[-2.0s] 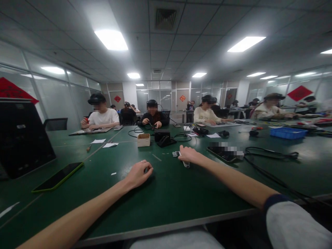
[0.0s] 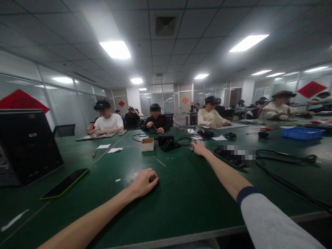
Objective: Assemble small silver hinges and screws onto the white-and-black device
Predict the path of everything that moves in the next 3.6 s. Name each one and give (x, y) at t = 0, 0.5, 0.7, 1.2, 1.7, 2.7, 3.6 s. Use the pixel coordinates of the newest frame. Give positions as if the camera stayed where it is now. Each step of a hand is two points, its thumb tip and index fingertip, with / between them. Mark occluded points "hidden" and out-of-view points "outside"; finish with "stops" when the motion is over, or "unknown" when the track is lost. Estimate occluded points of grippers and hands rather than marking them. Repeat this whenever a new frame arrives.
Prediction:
right hand: (194, 148)/(192, 145) (193, 149)/(192, 147) (194, 149)/(191, 145) (194, 149)/(191, 145) (193, 149)/(191, 147) (194, 147)/(203, 143) (193, 147)/(201, 144)

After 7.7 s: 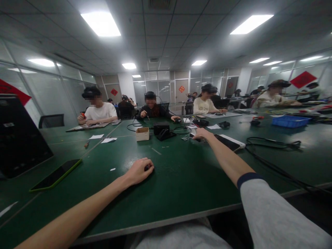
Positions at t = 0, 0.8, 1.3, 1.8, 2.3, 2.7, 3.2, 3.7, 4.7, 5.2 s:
white-and-black device: (196, 137) (196, 135) (196, 136) (195, 136) (195, 136) (186, 133) (167, 167) (161, 175) stops
pile of small silver hinges and screws: (187, 139) (187, 139) (187, 139) (187, 139) (187, 139) (187, 139) (187, 139) hidden hidden (176, 154)
right hand: (193, 139)/(197, 135) (193, 131)/(194, 136) (194, 131)/(193, 137) unknown

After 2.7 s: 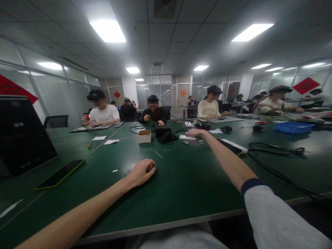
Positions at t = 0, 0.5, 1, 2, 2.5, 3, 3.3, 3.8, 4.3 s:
white-and-black device: (188, 137) (169, 170) (163, 178) stops
pile of small silver hinges and screws: (190, 142) (190, 142) hidden hidden (178, 157) stops
right hand: (185, 136)/(187, 140) (161, 175)/(169, 170) (164, 146)/(172, 145) (179, 140)/(183, 138) (173, 155)/(171, 151) (179, 140)/(181, 138) (177, 147)/(177, 145) (184, 149)/(188, 142) (197, 145)/(205, 141)

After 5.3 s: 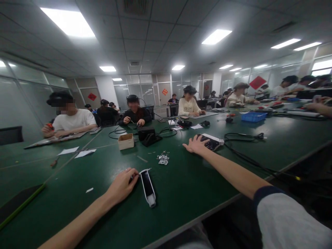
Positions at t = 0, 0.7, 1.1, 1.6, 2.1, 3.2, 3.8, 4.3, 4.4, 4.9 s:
right hand: (183, 143)/(191, 139) (181, 143)/(189, 138) (172, 148)/(177, 144) (177, 146)/(183, 141) (184, 143)/(192, 139) (182, 143)/(190, 139) (179, 145)/(187, 141) (176, 148)/(177, 144) (172, 151)/(171, 148) (168, 156)/(164, 156)

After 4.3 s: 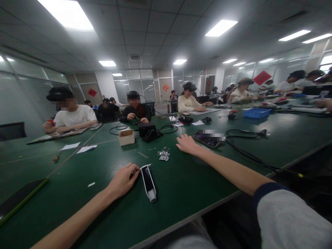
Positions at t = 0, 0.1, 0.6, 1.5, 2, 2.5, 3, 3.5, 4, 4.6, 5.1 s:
white-and-black device: (148, 182) (148, 182) (148, 182) (148, 182) (148, 182) (148, 182) (147, 184) (147, 185) (151, 189) (155, 197) (155, 197)
right hand: (176, 145)/(177, 141) (173, 148)/(171, 145) (168, 153)/(165, 153) (168, 146)/(166, 146) (163, 148)/(162, 150) (154, 163)/(152, 164) (152, 165)/(150, 165) (151, 167)/(149, 168) (152, 168)/(149, 165) (170, 149)/(167, 150) (172, 152)/(173, 154)

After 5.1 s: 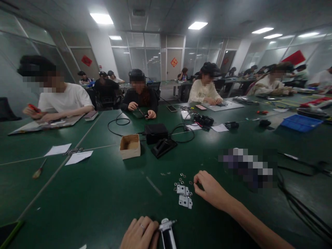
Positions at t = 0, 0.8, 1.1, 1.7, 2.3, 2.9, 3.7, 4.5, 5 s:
white-and-black device: (169, 242) (169, 242) (170, 240) (170, 247) outside outside outside outside outside
left hand: (155, 234)/(159, 228) (158, 234)/(158, 231) (157, 233)/(158, 231) (159, 230)/(159, 235) (162, 228)/(160, 233) (163, 225)/(161, 231) (166, 225)/(161, 230) stops
right hand: (195, 185)/(195, 187) (186, 213)/(179, 209) (178, 223)/(172, 222) (178, 226)/(174, 224) (175, 231)/(172, 221) (184, 178)/(184, 176) (186, 215)/(179, 214) (182, 223)/(178, 223) (178, 227)/(173, 220)

